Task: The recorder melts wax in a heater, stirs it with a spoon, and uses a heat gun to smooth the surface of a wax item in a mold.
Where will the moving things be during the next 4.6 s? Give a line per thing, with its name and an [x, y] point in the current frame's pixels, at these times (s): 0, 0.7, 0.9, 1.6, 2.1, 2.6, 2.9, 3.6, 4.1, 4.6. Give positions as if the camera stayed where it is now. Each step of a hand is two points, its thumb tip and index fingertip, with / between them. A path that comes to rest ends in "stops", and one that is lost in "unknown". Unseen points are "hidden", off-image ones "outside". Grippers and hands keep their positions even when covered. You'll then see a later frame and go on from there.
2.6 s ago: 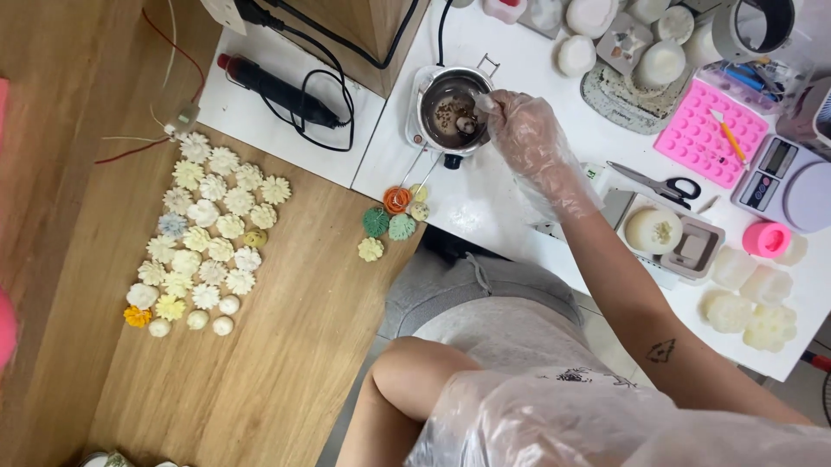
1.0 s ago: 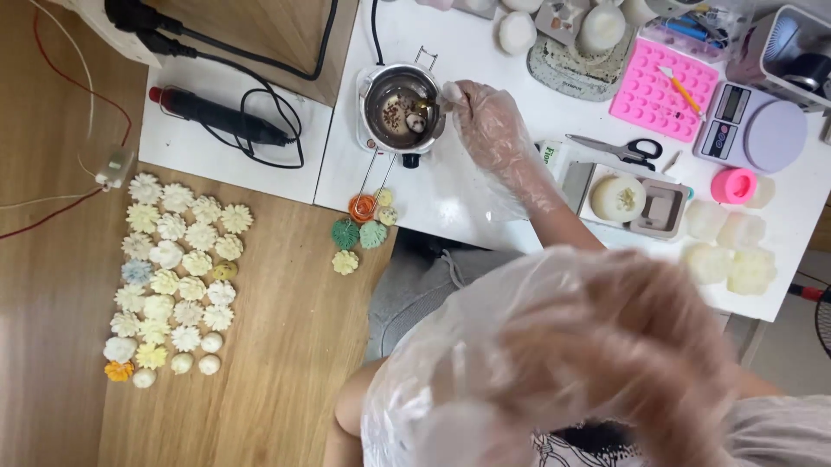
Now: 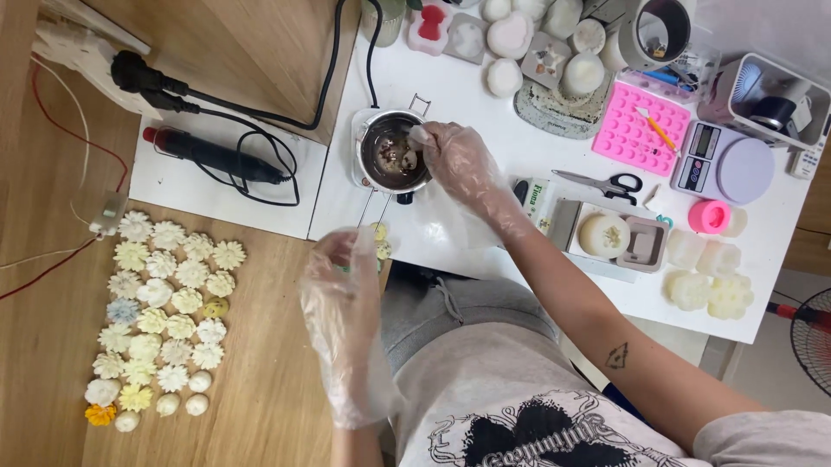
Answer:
left hand: [362, 251]/[357, 243] [377, 228]/[361, 197] [375, 230]/[361, 197] [376, 237]/[363, 200] [384, 238]/[369, 195] [383, 239]/[371, 198] [377, 240]/[371, 198] [390, 240]/[376, 199] [383, 245]/[374, 201] [357, 248]/[372, 197]
right hand: [418, 132]/[416, 140] [415, 127]/[412, 131] [419, 130]/[411, 136] [424, 152]/[419, 141] [421, 146]/[415, 142] [422, 136]/[418, 137] [429, 139]/[423, 142] [422, 159]/[416, 152] [418, 165]/[419, 159] [430, 141]/[425, 145]

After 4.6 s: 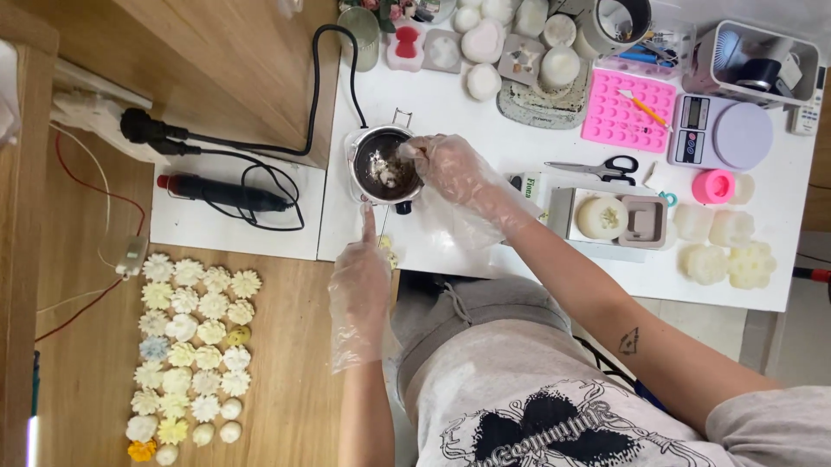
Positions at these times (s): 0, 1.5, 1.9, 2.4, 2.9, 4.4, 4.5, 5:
right hand: [410, 147]/[407, 152] [409, 141]/[407, 144] [398, 148]/[401, 161] [415, 144]/[416, 158] [396, 137]/[398, 151] [410, 134]/[412, 146] stops

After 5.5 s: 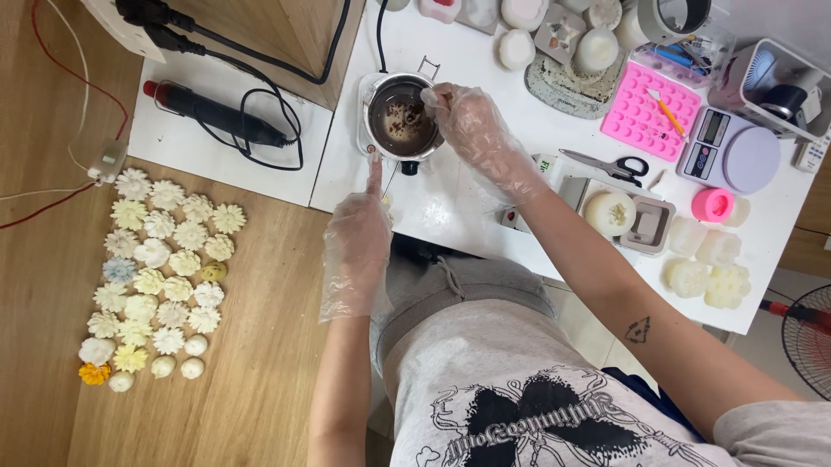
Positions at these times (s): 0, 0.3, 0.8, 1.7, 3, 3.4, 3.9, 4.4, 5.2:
left hand: [359, 213]/[367, 159] [368, 208]/[371, 157] [366, 208]/[370, 153] [360, 209]/[371, 155] [365, 207]/[373, 154] [374, 205]/[377, 154] [363, 211]/[372, 153] stops
right hand: [436, 92]/[429, 98] [434, 81]/[434, 87] [434, 87]/[428, 98] [417, 84]/[414, 92] [407, 81]/[410, 88] [414, 95]/[420, 103] [439, 82]/[441, 98] [432, 84]/[429, 102] [444, 89]/[446, 101]

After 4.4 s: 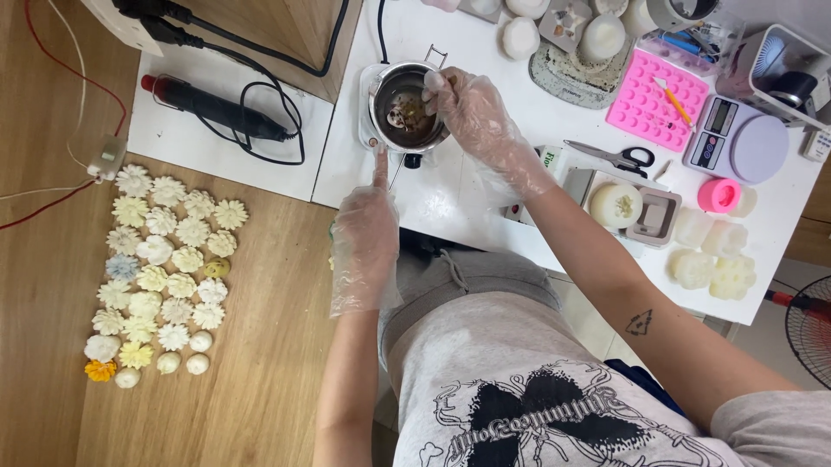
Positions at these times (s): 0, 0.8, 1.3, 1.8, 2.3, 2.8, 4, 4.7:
small gold spoon: [415, 112] [431, 104] [431, 107] [396, 107] [410, 104] [411, 106] [434, 113] [430, 110]
left hand: [368, 205]/[375, 149] [366, 205]/[371, 149] [400, 187]/[358, 145] [400, 185]/[369, 158] [393, 187]/[373, 171] stops
right hand: [432, 75]/[430, 94] [445, 81]/[447, 93] [453, 90]/[446, 101] [418, 89]/[414, 95] [434, 87]/[428, 104] [434, 85]/[430, 97] [443, 80]/[439, 88] [445, 76]/[441, 93]

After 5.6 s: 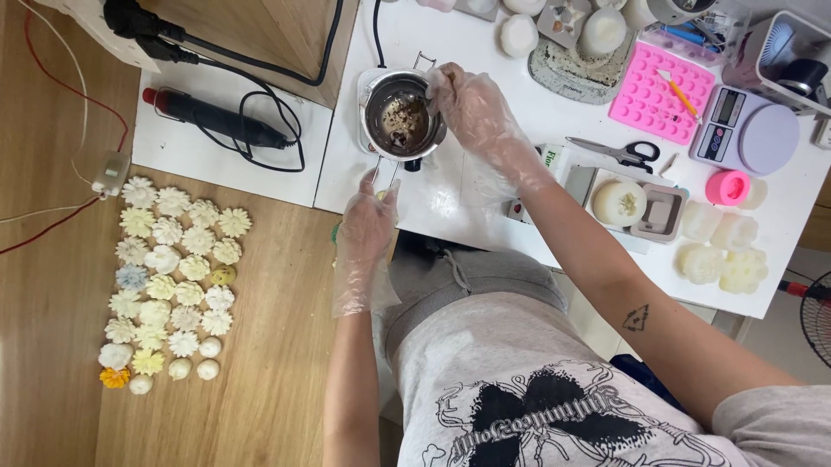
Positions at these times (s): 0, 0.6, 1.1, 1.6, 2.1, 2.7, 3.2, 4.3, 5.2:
small gold spoon: [423, 109] [418, 107] [419, 108] [417, 111] [421, 107] [423, 106] [421, 104] [424, 108] [463, 84]
left hand: [393, 190]/[371, 169] [395, 190]/[370, 171] [395, 189]/[372, 171] [394, 189]/[372, 171] [397, 190]/[373, 173] [396, 189]/[373, 174] [395, 190]/[373, 173] [393, 194]/[358, 176] [219, 112]/[232, 124]
right hand: [441, 70]/[437, 86] [428, 80]/[426, 91] [421, 77]/[418, 83] [419, 78]/[418, 86] [431, 75]/[430, 87] [431, 81]/[434, 90] [422, 84]/[429, 89] [448, 78]/[458, 70] [688, 127]/[690, 116]

